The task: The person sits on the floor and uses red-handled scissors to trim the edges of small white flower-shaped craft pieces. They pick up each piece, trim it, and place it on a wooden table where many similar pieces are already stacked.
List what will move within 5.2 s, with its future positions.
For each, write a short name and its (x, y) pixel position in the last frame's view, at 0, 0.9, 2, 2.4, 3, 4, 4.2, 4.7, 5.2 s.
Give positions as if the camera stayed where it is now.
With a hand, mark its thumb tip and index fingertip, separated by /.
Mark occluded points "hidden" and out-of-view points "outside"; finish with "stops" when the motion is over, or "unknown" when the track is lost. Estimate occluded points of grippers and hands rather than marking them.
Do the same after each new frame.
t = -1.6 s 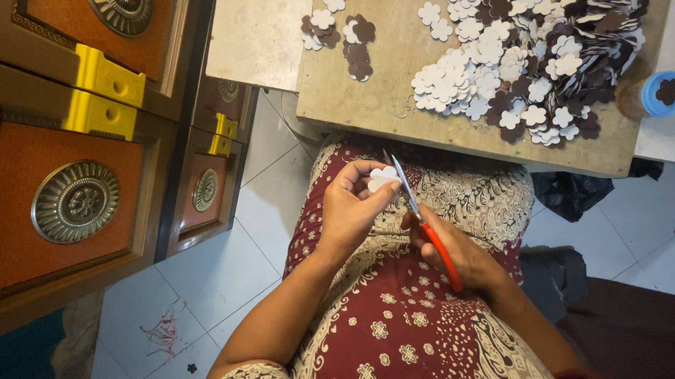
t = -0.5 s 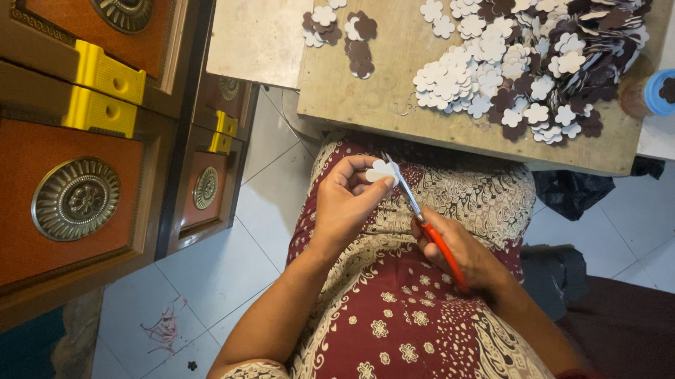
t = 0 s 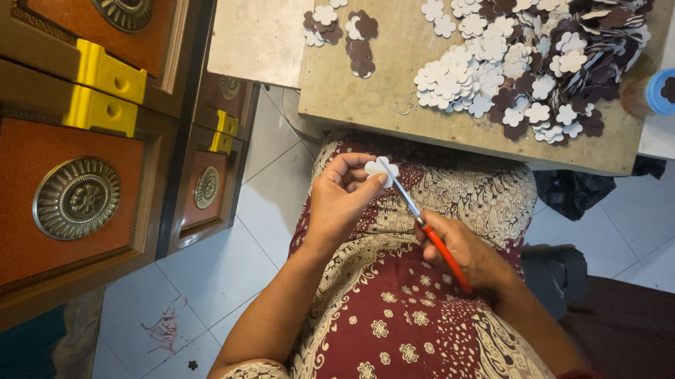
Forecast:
red-handled scissors: (419, 219) (421, 213) (426, 213) (428, 214) (428, 215) (425, 213) (431, 205) (445, 201) (423, 205)
white flower-shaped craft piece: (382, 172) (394, 176) (408, 182) (410, 187) (402, 187) (385, 184) (384, 175) (438, 83) hidden
left hand: (380, 177)/(373, 161) (395, 179)/(389, 153) (403, 178)/(393, 174) (409, 186)/(403, 174) (402, 184)/(399, 172) (384, 179)/(380, 167) (383, 168)/(378, 158) (447, 72)/(439, 62) (371, 54)/(360, 25)
right hand: (424, 251)/(423, 243) (435, 245)/(403, 218) (437, 244)/(409, 210) (438, 244)/(407, 210) (439, 244)/(409, 215) (433, 243)/(425, 235) (434, 229)/(423, 227) (452, 221)/(431, 224) (420, 223)/(419, 231)

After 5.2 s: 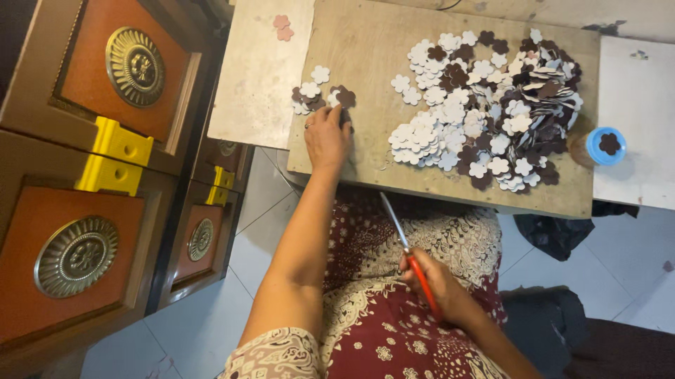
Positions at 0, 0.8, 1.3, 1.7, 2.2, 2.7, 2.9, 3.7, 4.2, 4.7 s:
red-handled scissors: (407, 251) (401, 247) (411, 237) (416, 248) (419, 262) (419, 266) (418, 266) (419, 272) stops
white flower-shaped craft piece: hidden (341, 120) (369, 165) (390, 203) (388, 225) (386, 229) (387, 230) (382, 231) (377, 230) (376, 224)
left hand: (351, 118)/(341, 95) (344, 115)/(337, 105) (349, 162)/(365, 163) (381, 202)/(378, 188) (382, 226)/(376, 204) (381, 229)/(375, 206) (382, 230)/(375, 207) (376, 230)/(367, 199) (371, 226)/(358, 194) (373, 224)/(355, 192)
right hand: (406, 268)/(406, 275) (399, 259)/(399, 271) (408, 250)/(399, 255) (429, 273)/(391, 258) (429, 288)/(395, 266) (427, 292)/(398, 265) (427, 297)/(399, 265) (431, 304)/(415, 291) (431, 307)/(413, 291) (427, 303)/(419, 294)

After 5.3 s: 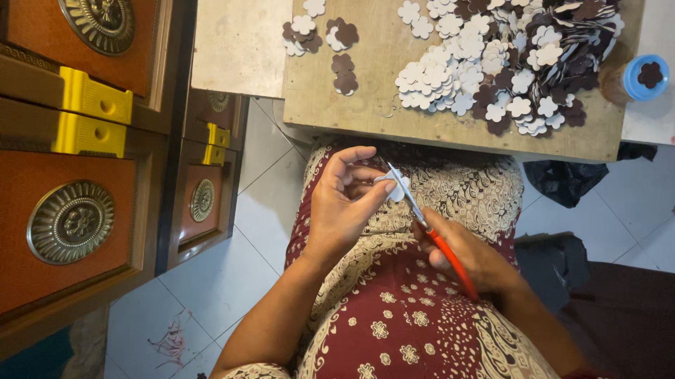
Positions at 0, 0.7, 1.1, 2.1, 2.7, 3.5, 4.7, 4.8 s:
white flower-shaped craft piece: (393, 185) (412, 183) (411, 185) (395, 185) stops
left hand: (389, 183)/(372, 152) (411, 189)/(404, 171) (412, 190)/(406, 171) (394, 184)/(394, 169) (399, 183)/(386, 154) stops
right hand: (436, 256)/(416, 235) (442, 248)/(404, 219) (440, 250)/(414, 207) (435, 250)/(427, 235) (435, 249)/(410, 208) (436, 249)/(417, 229) (439, 249)/(416, 227) (437, 250)/(419, 233)

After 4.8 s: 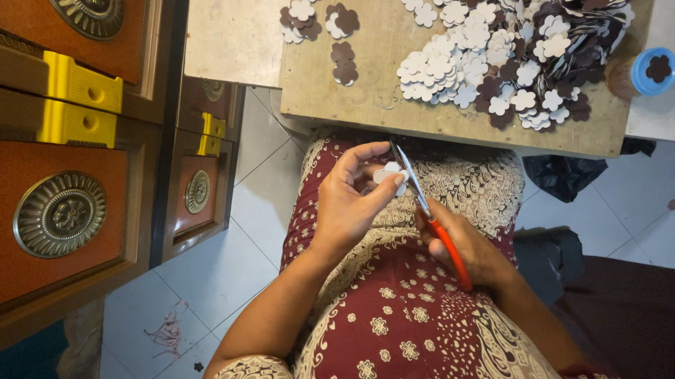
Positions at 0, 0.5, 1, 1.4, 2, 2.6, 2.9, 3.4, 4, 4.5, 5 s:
white flower-shaped craft piece: (390, 178) (390, 177) (390, 176) (388, 177) (395, 158) (397, 162) (395, 161) (394, 160) (402, 166) (418, 172) (424, 169)
left hand: (398, 178)/(386, 147) (396, 177)/(384, 146) (397, 177)/(383, 146) (394, 179)/(381, 144) (398, 165)/(385, 140) (401, 170)/(387, 144) (396, 171)/(380, 142) (391, 165)/(376, 139) (400, 170)/(394, 150) (418, 178)/(408, 169) (421, 176)/(411, 172)
right hand: (437, 247)/(418, 228) (436, 247)/(419, 229) (438, 245)/(424, 229) (438, 247)/(430, 235) (432, 234)/(415, 221) (438, 239)/(418, 222) (438, 241)/(421, 228) (435, 242)/(426, 234) (438, 237)/(413, 208) (444, 238)/(412, 216) (439, 238)/(412, 213)

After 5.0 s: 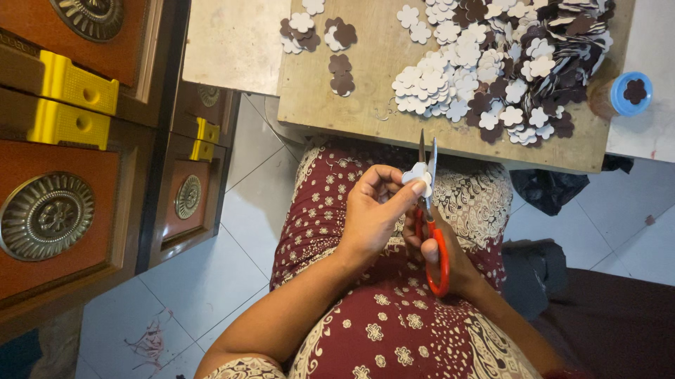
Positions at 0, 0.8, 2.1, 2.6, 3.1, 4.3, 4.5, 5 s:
red-handled scissors: (428, 216) (428, 217) (423, 224) (418, 219) (419, 216) (416, 217) stops
white flower-shaped craft piece: (418, 179) (420, 187) (391, 197) (386, 173) (389, 176) (383, 171) (383, 174) (387, 176)
left hand: (415, 186)/(405, 182) (415, 184)/(405, 177) (390, 191)/(380, 177) (393, 179)/(379, 165) (398, 181)/(383, 166) (389, 180)/(381, 159) (389, 179)/(382, 166) (389, 182)/(380, 171)
right hand: (432, 247)/(405, 222) (437, 248)/(404, 221) (441, 255)/(416, 245) (426, 247)/(408, 237) (431, 242)/(398, 224) (428, 243)/(398, 226) (423, 244)/(398, 222) (424, 247)/(403, 231)

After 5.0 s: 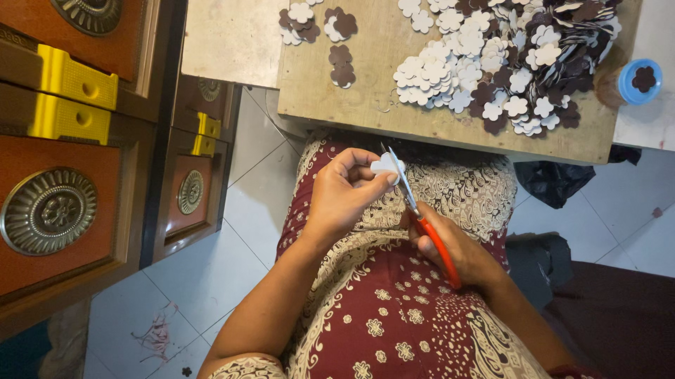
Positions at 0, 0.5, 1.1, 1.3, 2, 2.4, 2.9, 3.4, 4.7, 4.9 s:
white flower-shaped craft piece: (388, 168) (386, 171) (395, 172) (405, 175) (410, 175) (415, 180) (412, 182) (409, 185) stops
left hand: (391, 175)/(381, 164) (387, 179)/(379, 166) (392, 175)/(386, 157) (406, 179)/(399, 161) (407, 176)/(398, 159) (407, 177)/(402, 165) (405, 176)/(397, 161) (407, 178)/(395, 155) stops
right hand: (426, 239)/(405, 224) (425, 244)/(416, 237) (432, 238)/(404, 211) (435, 235)/(398, 219) (433, 242)/(400, 218) (434, 242)/(400, 216) (436, 245)/(405, 210) (434, 241)/(402, 217) (435, 247)/(405, 203) (436, 246)/(407, 202)

